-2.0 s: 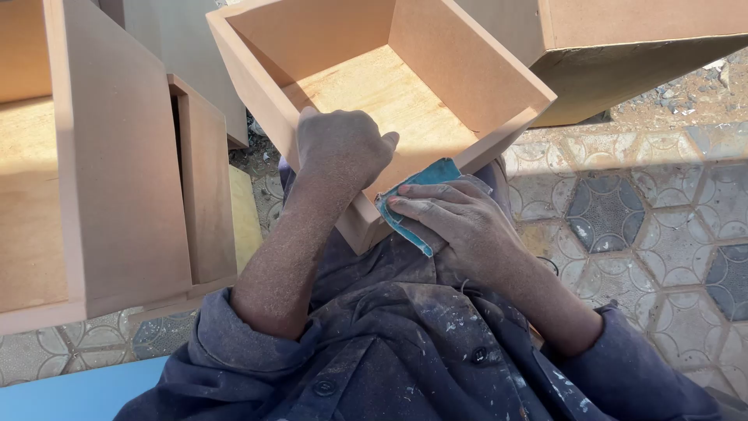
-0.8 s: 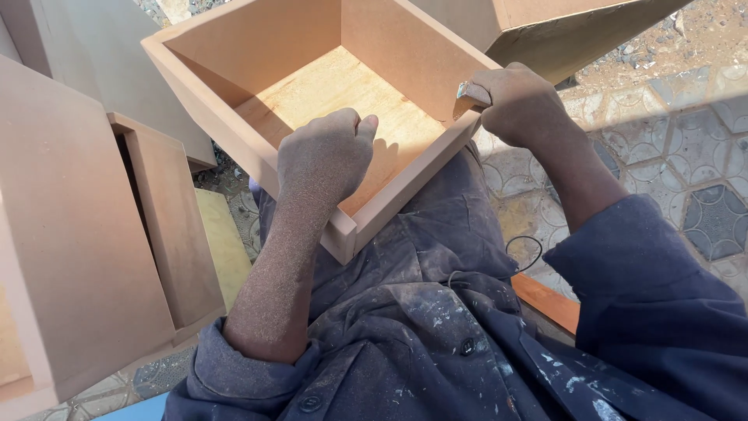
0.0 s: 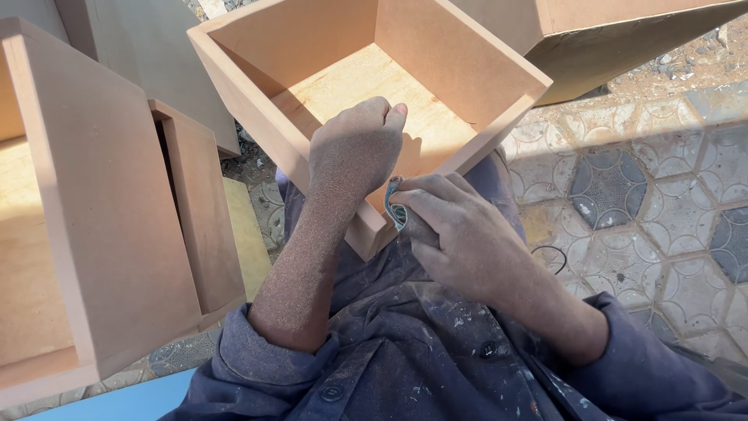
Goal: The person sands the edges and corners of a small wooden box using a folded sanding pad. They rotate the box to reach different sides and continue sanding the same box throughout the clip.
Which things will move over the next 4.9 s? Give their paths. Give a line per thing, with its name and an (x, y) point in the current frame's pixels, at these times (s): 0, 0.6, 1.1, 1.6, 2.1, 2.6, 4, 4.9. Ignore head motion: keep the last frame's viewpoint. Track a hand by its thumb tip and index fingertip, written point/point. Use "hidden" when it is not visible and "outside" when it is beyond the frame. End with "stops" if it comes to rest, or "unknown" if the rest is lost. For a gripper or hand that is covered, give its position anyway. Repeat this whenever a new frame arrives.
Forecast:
small open wooden box: (368, 96) (369, 92) (362, 93) (361, 96) (363, 93) (365, 98) (408, 119) (374, 102)
folded grey and teal sanding pad: (409, 218) (475, 146) (528, 106) (483, 212) (425, 245) (511, 150) (592, 142) (556, 145)
left hand: (405, 118)/(394, 141) (412, 123)/(399, 149) (407, 122)/(381, 147) (398, 111)/(393, 140) (428, 138)/(407, 152) (434, 165)/(410, 162) (466, 202)/(480, 158) (515, 128)/(519, 140)
right hand: (415, 238)/(385, 202) (479, 159)/(465, 134) (550, 125)/(526, 121) (489, 228)/(467, 218) (434, 252)/(423, 251) (525, 158)/(524, 165) (582, 137)/(587, 106) (545, 112)/(546, 113)

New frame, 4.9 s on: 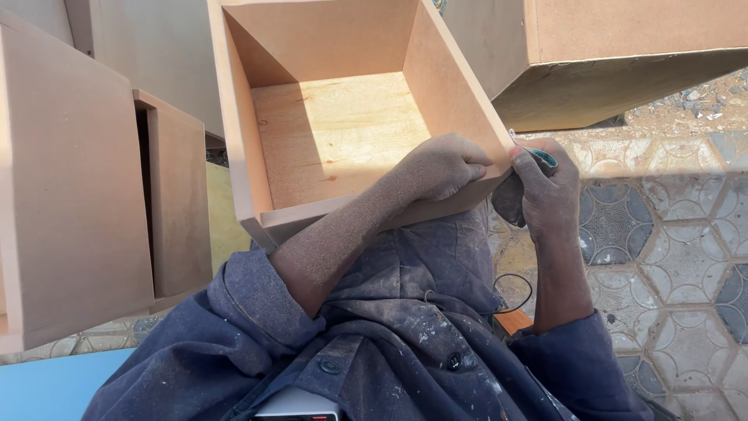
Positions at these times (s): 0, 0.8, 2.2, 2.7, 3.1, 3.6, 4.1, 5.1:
small open wooden box: (348, 117) (345, 128) (342, 153) (337, 156) (337, 139) (345, 131) (327, 127) (341, 115)
folded grey and teal sanding pad: (524, 181) (470, 214) (418, 248) (418, 243) (423, 236) (448, 220) (502, 225) (525, 240)
left hand: (486, 158)/(491, 170) (363, 224)/(387, 196) (260, 238)/(237, 193) (209, 160)/(241, 145) (244, 173)/(240, 154) (275, 104)/(253, 141) (438, 193)/(395, 210) (461, 205)/(439, 177)
right hand: (514, 146)/(518, 148) (444, 205)/(451, 201) (408, 228)/(418, 229) (409, 226)/(422, 227) (416, 223)/(425, 224) (452, 197)/(463, 208) (532, 193)/(538, 197) (508, 230)/(527, 217)

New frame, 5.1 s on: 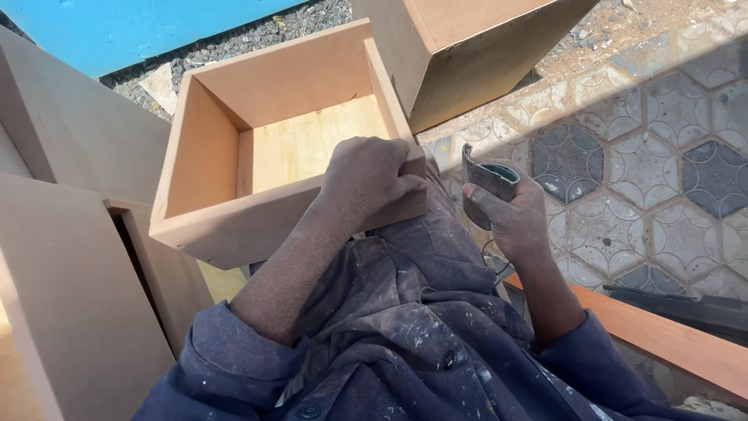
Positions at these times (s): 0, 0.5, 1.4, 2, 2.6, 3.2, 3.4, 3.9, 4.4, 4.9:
small open wooden box: (292, 146) (282, 139) (266, 137) (254, 141) (264, 138) (270, 135) (269, 137) (268, 141) (264, 148) (260, 153)
folded grey and teal sanding pad: (486, 189) (455, 174) (423, 178) (430, 164) (428, 175) (463, 148) (462, 142) (435, 194) (414, 232) (441, 201)
left hand: (421, 181)/(394, 166) (419, 170)/(406, 166) (385, 177)/(393, 169) (386, 171)/(392, 171) (396, 164)/(391, 172) (401, 166)/(389, 168) (399, 169)/(376, 165) (368, 191)/(349, 212) (398, 190)/(363, 197) (345, 251)/(346, 228)
right hand: (469, 187)/(480, 170) (433, 180)/(438, 156) (413, 183)/(426, 148) (416, 172)/(418, 136) (418, 184)/(409, 162) (447, 159)/(449, 134) (445, 144)/(451, 128) (420, 205)/(421, 183) (401, 243)/(391, 209) (425, 210)/(423, 176)

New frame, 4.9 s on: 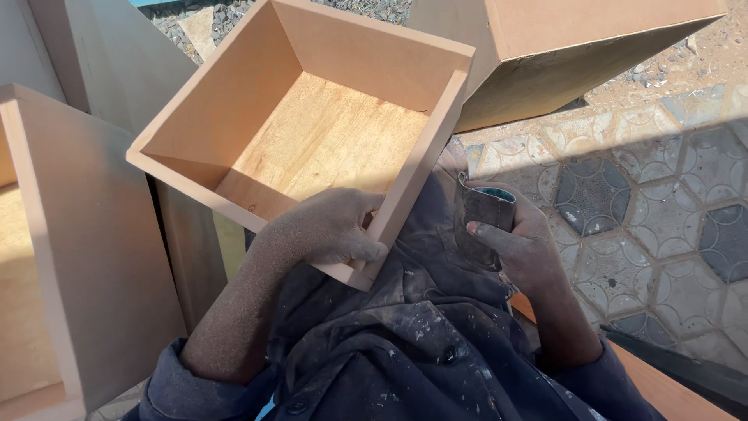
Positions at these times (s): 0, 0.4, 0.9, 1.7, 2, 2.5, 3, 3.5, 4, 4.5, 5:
small open wooden box: (313, 134) (305, 136) (291, 138) (284, 137) (284, 135) (282, 140) (281, 145) (284, 143) (288, 142) (282, 144) (281, 145)
folded grey and teal sanding pad: (484, 220) (531, 146) (472, 94) (464, 114) (470, 112) (465, 122) (428, 223) (490, 88) (477, 88) (488, 66) (414, 198)
left hand: (383, 254)/(383, 228) (387, 234)/(387, 209) (394, 232)/(390, 198) (384, 237)/(385, 205) (387, 239)/(388, 206) (380, 240)/(351, 246) (364, 194)/(353, 218) (368, 194)/(348, 218) (372, 194)/(362, 216) (368, 193)/(371, 189) (373, 196)/(371, 188)
right hand: (466, 226)/(470, 190) (503, 159)/(514, 109) (459, 104)/(459, 99) (478, 137)/(488, 130) (482, 131)/(495, 125) (480, 151)/(492, 139) (434, 253)/(396, 221) (492, 111)/(465, 82) (465, 102)/(473, 37) (483, 106)/(488, 68) (430, 213)/(401, 181)

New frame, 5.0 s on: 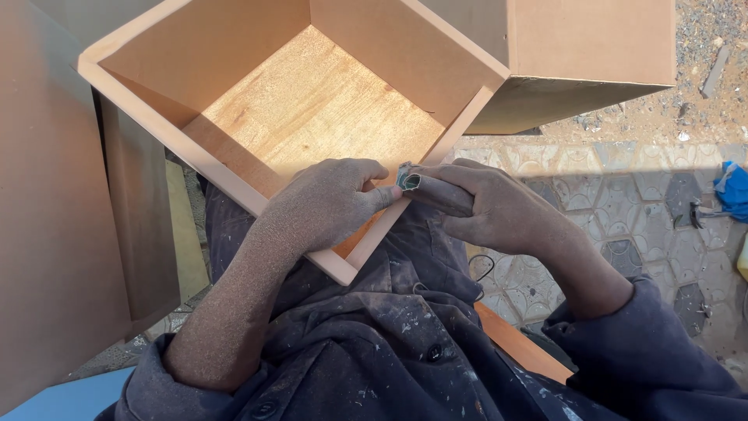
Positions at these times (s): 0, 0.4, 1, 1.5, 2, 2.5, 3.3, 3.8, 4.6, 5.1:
small open wooden box: (302, 102) (301, 105) (313, 112) (316, 115) (317, 114) (314, 118) (314, 113) (309, 108) (317, 111) (320, 119)
folded grey and teal sanding pad: (432, 191) (407, 235) (416, 268) (397, 249) (411, 221) (462, 98) (478, 113) (507, 105) (467, 176) (420, 279)
left hand: (401, 180)/(386, 172) (376, 163)/(379, 179) (372, 154)/(376, 177) (364, 158)/(348, 181) (361, 155)/(345, 181) (370, 145)/(341, 176) (390, 159)/(373, 176) (384, 154)/(364, 181) (394, 151)/(375, 178) (387, 147)/(353, 182)
right hand: (449, 209)/(419, 170) (428, 264)/(383, 220) (431, 285)/(397, 263) (415, 247)/(386, 231) (405, 228)/(381, 217) (487, 112)/(476, 111) (497, 126)/(468, 96) (537, 115)/(507, 106) (494, 181)/(472, 185) (439, 285)/(426, 277)

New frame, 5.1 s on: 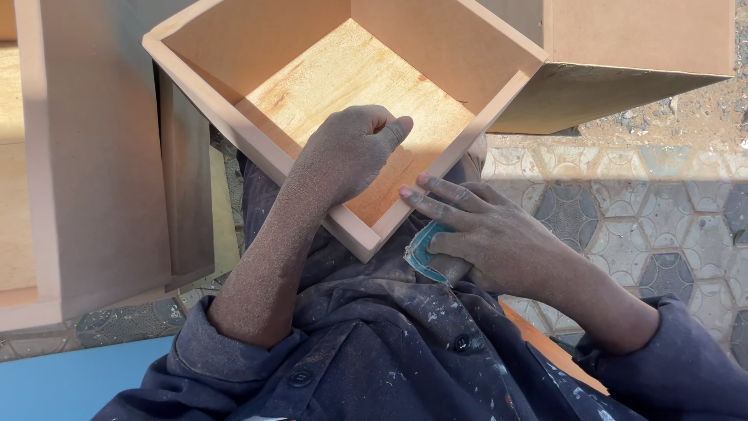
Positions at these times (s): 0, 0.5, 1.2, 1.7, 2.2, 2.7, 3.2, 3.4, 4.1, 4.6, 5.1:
small open wooden box: (347, 90) (345, 96) (352, 110) (399, 132) (429, 123) (421, 112) (413, 110) (410, 110) (408, 108) (413, 111) (414, 113)
folded grey and teal sanding pad: (436, 255) (431, 271) (460, 183) (431, 247) (470, 223) (490, 233) (580, 243) (582, 224) (533, 220) (593, 193) (588, 210)
left hand: (409, 120)/(375, 152) (409, 122)/(399, 150) (391, 242)/(353, 183) (279, 209)/(273, 195) (301, 167)/(301, 145) (431, 220)/(445, 181) (507, 212)/(524, 193) (553, 189)/(523, 178) (513, 195)/(512, 185) (509, 198)/(538, 176) (515, 192)/(532, 184)
right hand: (455, 262)/(442, 253) (433, 281)/(420, 267) (474, 176)/(464, 176) (456, 251)/(437, 243) (496, 239)/(482, 227) (504, 243)/(498, 235) (567, 256)/(567, 243) (552, 226)/(578, 203) (510, 217)/(517, 211) (567, 197)/(591, 164) (557, 209)/(584, 186)

